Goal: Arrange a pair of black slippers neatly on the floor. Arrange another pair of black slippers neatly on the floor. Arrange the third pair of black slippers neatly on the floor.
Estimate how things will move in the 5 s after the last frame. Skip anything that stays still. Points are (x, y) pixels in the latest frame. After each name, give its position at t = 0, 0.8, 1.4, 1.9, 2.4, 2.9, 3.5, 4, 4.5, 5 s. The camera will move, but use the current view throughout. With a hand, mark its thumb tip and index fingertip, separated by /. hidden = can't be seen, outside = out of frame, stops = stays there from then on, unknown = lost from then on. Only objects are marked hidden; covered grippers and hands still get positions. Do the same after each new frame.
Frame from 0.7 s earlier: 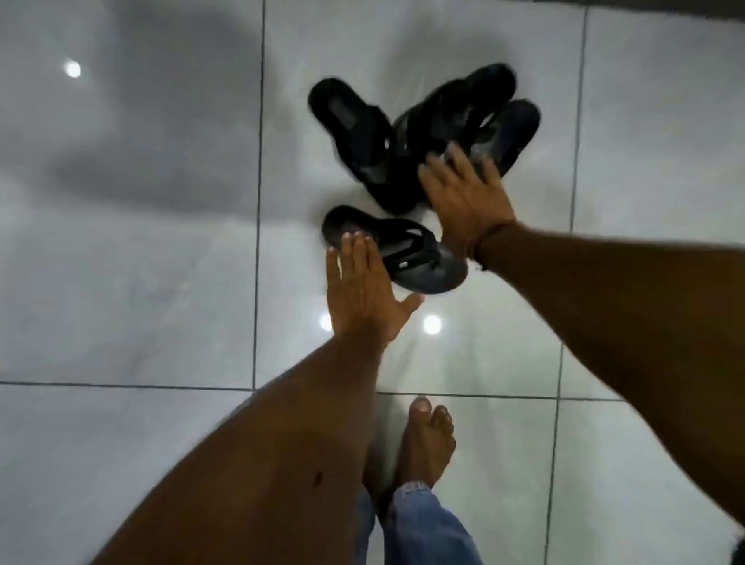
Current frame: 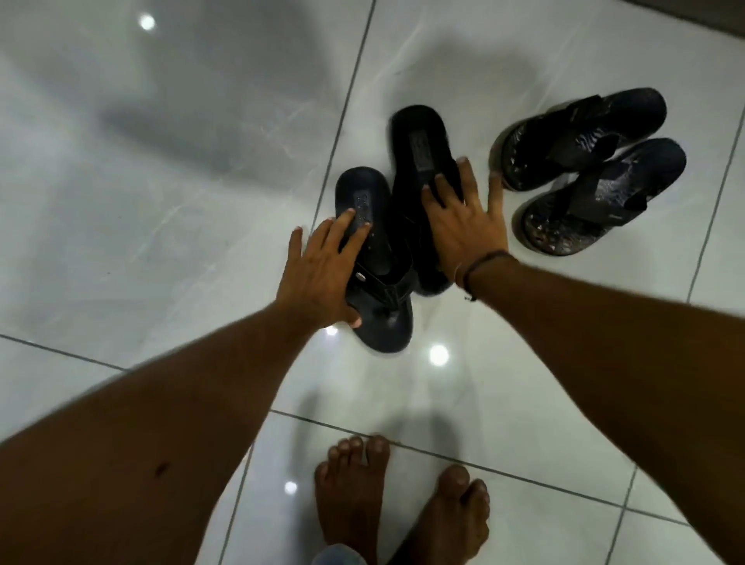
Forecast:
black flip-flop with grey heel label: (372, 259) (363, 238) (368, 244) (368, 244) (368, 244) (368, 244) (362, 241) (268, 214) (207, 195) (192, 185)
black flip-flop with grey heel label: (424, 198) (432, 247) (434, 249) (434, 249) (434, 249) (434, 249) (430, 251) (330, 223) (267, 205) (262, 199)
black slipper with patterned footbed: (579, 137) (579, 137) (579, 137) (579, 141) (573, 284) (585, 291) stops
black slipper with patterned footbed: (602, 197) (602, 197) (602, 197) (590, 211) (629, 312) (635, 304) (642, 304) stops
left hand: (364, 326)/(362, 220) (327, 298)/(373, 198) (351, 277)/(407, 147) (530, 174)/(609, 141) (572, 342)/(606, 277) (588, 354)/(624, 278) (334, 305)/(363, 196) (248, 281)/(279, 180) (187, 266)/(218, 161) (170, 270)/(202, 146)
right hand: (433, 237)/(429, 176) (432, 301)/(442, 235) (502, 318)/(547, 239) (545, 261)/(632, 186) (620, 386)/(663, 284) (628, 380)/(672, 272) (431, 320)/(448, 211) (317, 287)/(337, 191) (259, 265)/(277, 175) (286, 314)/(298, 208)

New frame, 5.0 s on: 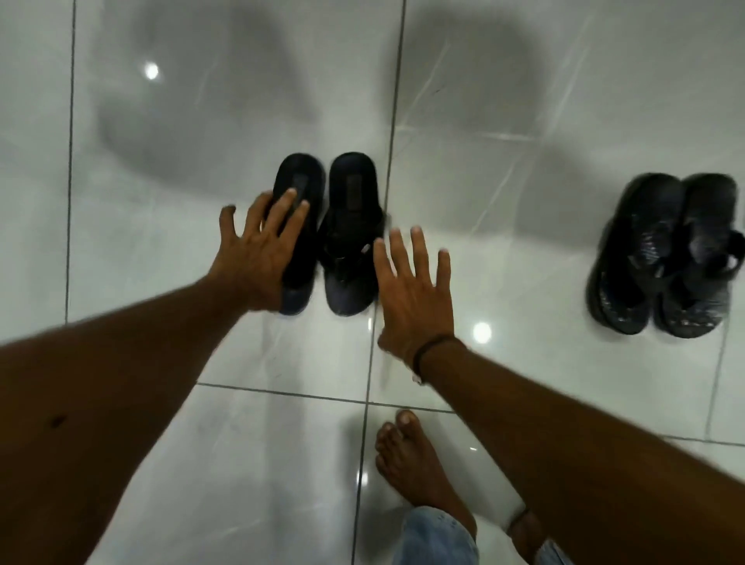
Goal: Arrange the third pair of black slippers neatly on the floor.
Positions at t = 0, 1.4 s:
black slipper with patterned footbed: (637, 253) outside
black slipper with patterned footbed: (700, 255) outside
left hand: (290, 303)/(299, 201) outside
right hand: (385, 321)/(383, 235) outside

